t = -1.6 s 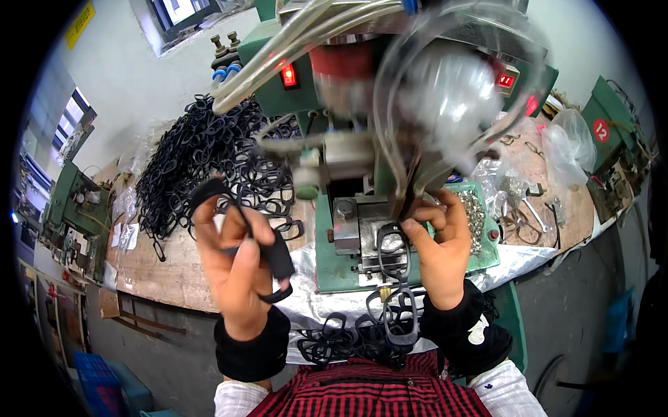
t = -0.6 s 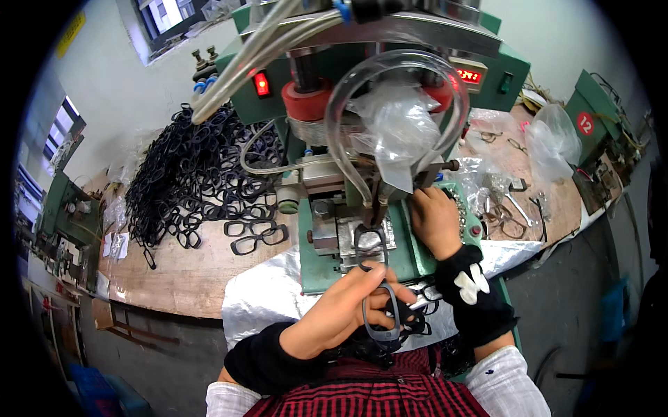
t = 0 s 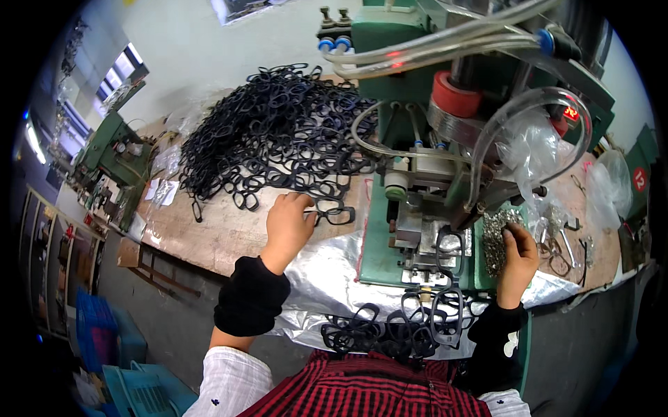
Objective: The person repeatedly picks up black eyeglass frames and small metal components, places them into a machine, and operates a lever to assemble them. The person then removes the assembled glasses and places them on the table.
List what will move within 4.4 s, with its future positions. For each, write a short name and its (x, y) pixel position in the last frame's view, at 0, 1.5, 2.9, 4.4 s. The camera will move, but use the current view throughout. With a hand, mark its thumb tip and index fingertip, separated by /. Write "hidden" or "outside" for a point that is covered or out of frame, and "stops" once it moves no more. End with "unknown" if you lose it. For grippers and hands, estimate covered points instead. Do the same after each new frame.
black eyeglass frame: (325, 216) (448, 287) (441, 286) hidden
black eyeglass frame: (316, 203) (316, 203) (311, 200) (443, 287)
left hand: (307, 212)/(305, 204) (434, 296)/(458, 288) (317, 193)/(317, 197) (449, 273)/(454, 292)
right hand: (509, 234)/(511, 227) (501, 246)/(507, 237) (487, 240)/(491, 231) (530, 229)/(532, 228)

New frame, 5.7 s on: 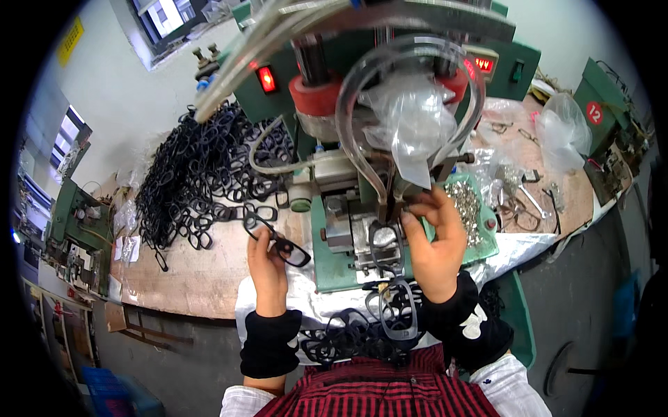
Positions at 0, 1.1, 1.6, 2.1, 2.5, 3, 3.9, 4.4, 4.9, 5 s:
black eyeglass frame: (277, 240) (397, 280) (397, 279) (397, 279) (397, 279) hidden hidden hidden hidden hidden
black eyeglass frame: (256, 212) (256, 212) (256, 212) (262, 221) (265, 222) (379, 281) (396, 278) stops
black eyeglass frame: hidden hidden hidden hidden hidden (257, 223) (257, 223) (275, 229) (270, 224) (254, 220)
left hand: (262, 231)/(265, 224) (391, 293)/(409, 277) (218, 227)/(214, 220) (251, 217)/(254, 212) (258, 222)/(258, 220) (375, 287)/(384, 273) (216, 231)/(211, 222) (277, 226)/(270, 224) (266, 224)/(269, 218) (247, 229)/(248, 216)
right hand: (409, 216)/(426, 187) (467, 197)/(470, 192) (475, 210)/(476, 204) (475, 242)/(478, 236) (402, 219)/(419, 197) (432, 228)/(433, 206) (463, 214)/(465, 207) (485, 240)/(486, 232) (403, 219)/(419, 192) (398, 220)/(415, 187)

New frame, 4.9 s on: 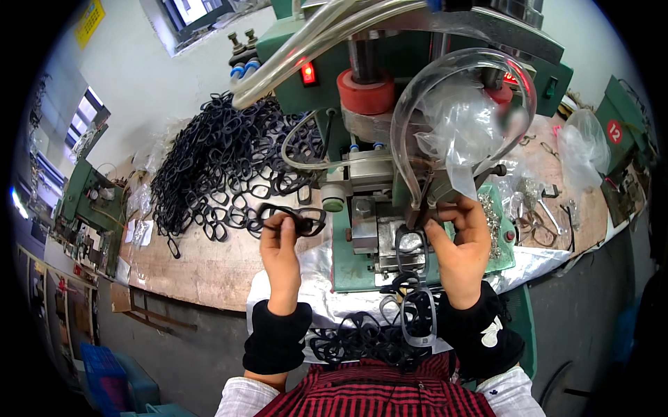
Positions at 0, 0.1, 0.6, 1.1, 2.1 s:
black eyeglass frame: (289, 220) (276, 215) (416, 285) stops
black eyeglass frame: hidden hidden (300, 215) (300, 215) (241, 218)
left hand: (286, 219)/(289, 214) (268, 224)/(270, 211) (411, 298)/(430, 290) (399, 307)/(415, 294) (237, 209)/(237, 220)
right hand: (427, 225)/(445, 199) (423, 225)/(442, 194) (474, 231)/(478, 219) (463, 212)/(465, 203) (470, 243)/(470, 230)

